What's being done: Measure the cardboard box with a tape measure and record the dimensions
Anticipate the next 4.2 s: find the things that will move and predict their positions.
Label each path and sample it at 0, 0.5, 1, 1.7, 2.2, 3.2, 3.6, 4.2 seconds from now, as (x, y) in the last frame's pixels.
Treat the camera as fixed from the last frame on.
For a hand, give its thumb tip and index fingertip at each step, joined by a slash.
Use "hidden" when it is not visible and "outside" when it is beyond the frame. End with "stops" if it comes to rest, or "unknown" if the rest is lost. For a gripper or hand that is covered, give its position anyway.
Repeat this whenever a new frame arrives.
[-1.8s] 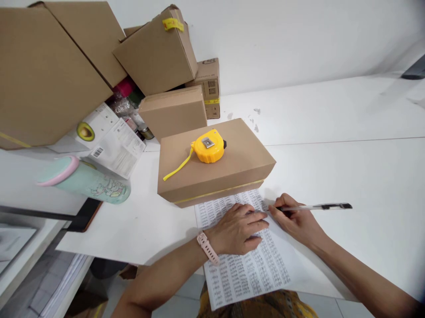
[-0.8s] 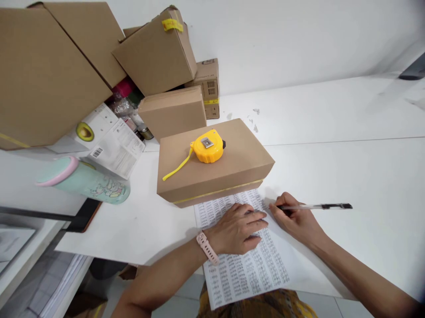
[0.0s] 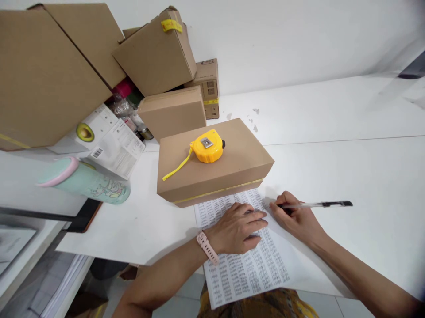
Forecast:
yellow tape measure: (209, 147) (209, 147) (209, 147) (209, 147) (207, 147) (198, 170) (151, 159) (152, 157)
black and clear pen: (312, 205) (313, 204) (311, 205) (311, 219) (282, 212) stops
left hand: (261, 237)/(267, 225) (261, 237)/(267, 225) (260, 237)/(267, 225) (261, 236)/(267, 225) (216, 167)/(214, 148) (196, 188)/(191, 158) (131, 152)/(141, 158) (131, 148)/(144, 156)
right hand: (269, 203)/(279, 211) (271, 202)/(279, 210) (270, 203)/(278, 210) (281, 196)/(278, 195) (292, 195)/(275, 181) (269, 146)/(260, 172) (255, 128)/(263, 141) (246, 134)/(246, 145)

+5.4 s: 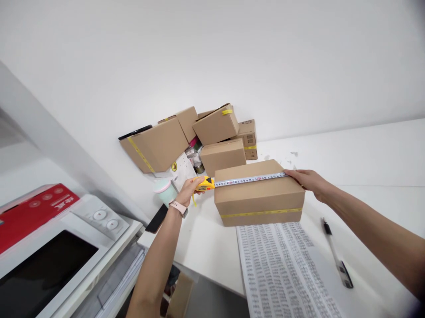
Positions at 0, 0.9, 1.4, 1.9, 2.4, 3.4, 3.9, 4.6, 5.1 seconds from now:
yellow tape measure: (206, 184) (279, 223) (279, 232) (280, 237) (214, 236) (257, 207) (267, 212) stops
long cardboard box with yellow tape stripe: (258, 193) (258, 193) (258, 193) (258, 193) (258, 193) (250, 178) stops
left hand: (206, 176)/(209, 180) (268, 198)/(286, 211) (274, 208)/(289, 219) (278, 215)/(289, 221) (221, 229)/(217, 221) (260, 184)/(266, 196) (269, 186)/(270, 196) (270, 186)/(273, 194) (269, 186)/(273, 194)
right hand: (282, 170)/(286, 178) (261, 159)/(258, 161) (253, 163)/(250, 164) (256, 157)/(251, 158) (315, 183)/(291, 187) (270, 158)/(265, 149) (247, 146)/(244, 153) (247, 148)/(247, 157) (247, 148)/(248, 158)

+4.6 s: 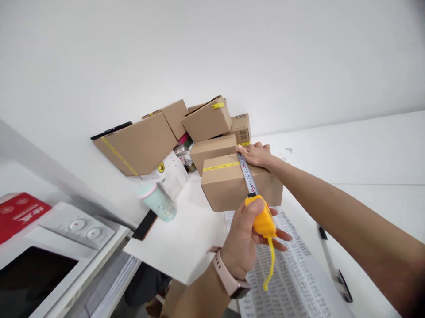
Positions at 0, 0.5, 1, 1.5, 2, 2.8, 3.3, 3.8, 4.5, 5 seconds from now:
yellow tape measure: (262, 217) (262, 218) (263, 246) (239, 233) (189, 190) (201, 181) (216, 179) (217, 183) stops
black and clear pen: (334, 261) (334, 261) (334, 261) (334, 261) (334, 261) (335, 262) (409, 270) (368, 263) (360, 257) (355, 258)
long cardboard box with yellow tape stripe: (241, 180) (241, 180) (241, 180) (241, 180) (239, 181) (247, 192) stops
left hand: (262, 199)/(266, 204) (261, 199)/(265, 204) (286, 265)/(265, 226) (255, 249)/(231, 207) (180, 182)/(191, 185) (218, 192)/(194, 167) (242, 198)/(238, 182) (290, 248)/(299, 249) (296, 257)/(298, 251) (297, 259)/(298, 252)
right hand: (239, 147)/(239, 156) (239, 147)/(240, 157) (257, 135)/(258, 134) (304, 208)/(294, 213) (270, 162)/(263, 166) (316, 237)/(328, 240) (354, 258)/(342, 252) (317, 250)/(321, 255) (311, 249)/(322, 257) (309, 250)/(325, 263)

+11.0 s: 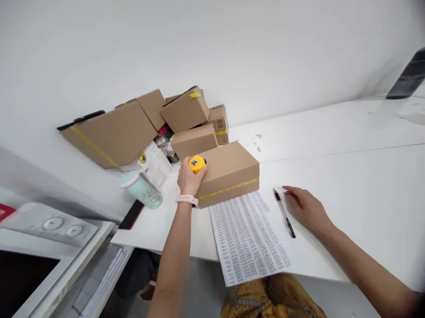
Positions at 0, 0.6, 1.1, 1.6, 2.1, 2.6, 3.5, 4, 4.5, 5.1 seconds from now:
yellow tape measure: (197, 164) (222, 188) (177, 173) (176, 172) (176, 174) (176, 180) (234, 186) (234, 193) (237, 197) (239, 199)
left hand: (205, 167)/(192, 157) (225, 191)/(220, 177) (171, 166)/(176, 168) (170, 165)/(175, 168) (169, 167)/(174, 171) (170, 178)/(173, 176) (222, 168)/(233, 177) (225, 177)/(234, 183) (238, 182)/(238, 186) (242, 187)/(234, 182)
right hand: (290, 196)/(282, 189) (244, 168)/(234, 187) (248, 140)/(250, 146) (240, 150)/(247, 154) (240, 150)/(245, 155) (240, 134)/(247, 144) (227, 141)/(225, 149) (213, 147)/(215, 149) (214, 147)/(216, 150) (216, 142)/(217, 147)

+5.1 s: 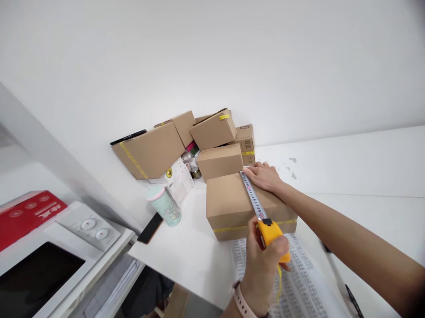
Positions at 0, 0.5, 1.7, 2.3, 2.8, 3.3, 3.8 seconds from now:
yellow tape measure: (273, 241) (188, 244) hidden (293, 289) (304, 289) (296, 290) (180, 228)
long cardboard box with yellow tape stripe: (250, 206) (250, 206) (250, 220) (248, 219) (248, 219) (248, 219) (250, 214)
left hand: (284, 233)/(270, 220) (193, 243)/(181, 224) unknown
right hand: (246, 166)/(245, 170) (301, 176)/(290, 182) (258, 169)/(250, 164) (240, 181)/(240, 187) (241, 180)/(239, 185) (273, 218)/(266, 216) (287, 179)/(275, 190)

